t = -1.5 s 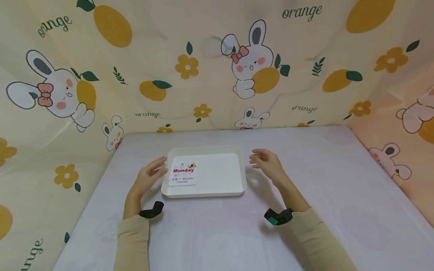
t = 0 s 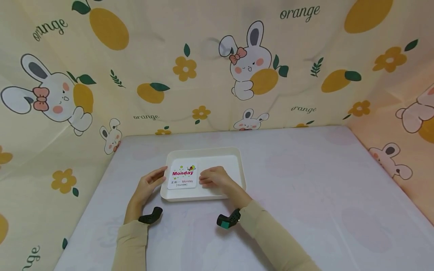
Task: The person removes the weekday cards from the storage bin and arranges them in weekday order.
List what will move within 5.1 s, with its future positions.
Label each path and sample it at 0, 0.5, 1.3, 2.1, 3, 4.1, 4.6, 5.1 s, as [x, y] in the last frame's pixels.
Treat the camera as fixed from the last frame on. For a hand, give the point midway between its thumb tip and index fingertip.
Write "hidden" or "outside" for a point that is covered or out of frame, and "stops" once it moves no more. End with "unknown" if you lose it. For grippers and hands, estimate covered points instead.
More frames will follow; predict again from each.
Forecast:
Monday card: [182, 175] [183, 175] [183, 175] [184, 175] [195, 166] [216, 153] [225, 150] [233, 148]
right hand: [204, 175] [202, 175] [199, 176] [201, 175] [212, 167] [235, 153] [244, 151] [251, 149]

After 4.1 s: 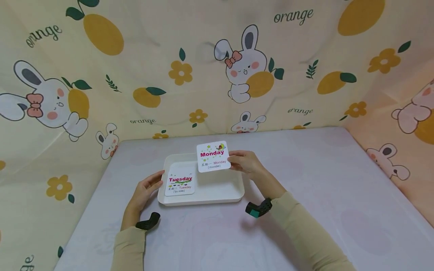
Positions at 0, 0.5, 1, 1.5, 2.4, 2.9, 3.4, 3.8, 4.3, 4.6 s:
Monday card: [213, 157] [222, 153] [230, 151] [238, 149] [249, 146] [253, 147] [255, 151] stops
right hand: [232, 156] [241, 154] [248, 151] [256, 150] [266, 147] [270, 149] [272, 153] stops

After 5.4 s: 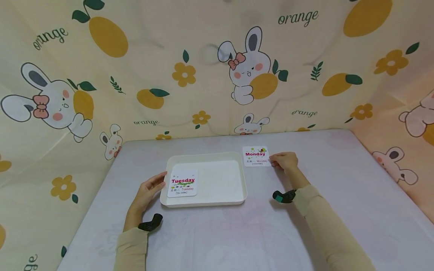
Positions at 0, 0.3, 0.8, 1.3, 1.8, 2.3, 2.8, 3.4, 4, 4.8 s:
right hand: [276, 157] [275, 157] [269, 159] [257, 162] [249, 164] [239, 170] [230, 174] [218, 182] [208, 186] [202, 184]

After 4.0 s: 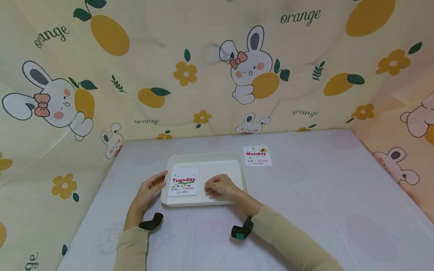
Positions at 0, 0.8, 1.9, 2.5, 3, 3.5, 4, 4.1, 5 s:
Tuesday card: [183, 182] [183, 182] [182, 182] [184, 181] [191, 178] [196, 176] [206, 172] [208, 171] [227, 161]
right hand: [209, 185] [203, 183] [197, 183] [199, 182] [207, 180] [214, 179] [223, 174] [226, 173] [245, 165]

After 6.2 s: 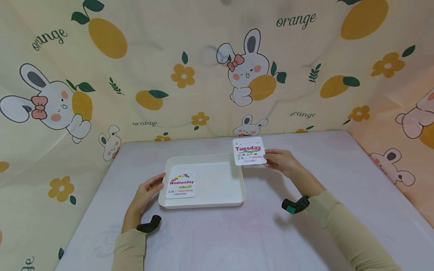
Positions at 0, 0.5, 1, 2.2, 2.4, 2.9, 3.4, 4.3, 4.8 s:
Tuesday card: [249, 151] [259, 148] [267, 147] [279, 152] [281, 152] [286, 154] stops
right hand: [267, 154] [277, 151] [285, 151] [298, 155] [299, 155] [303, 156] [302, 157] [306, 161] [308, 161]

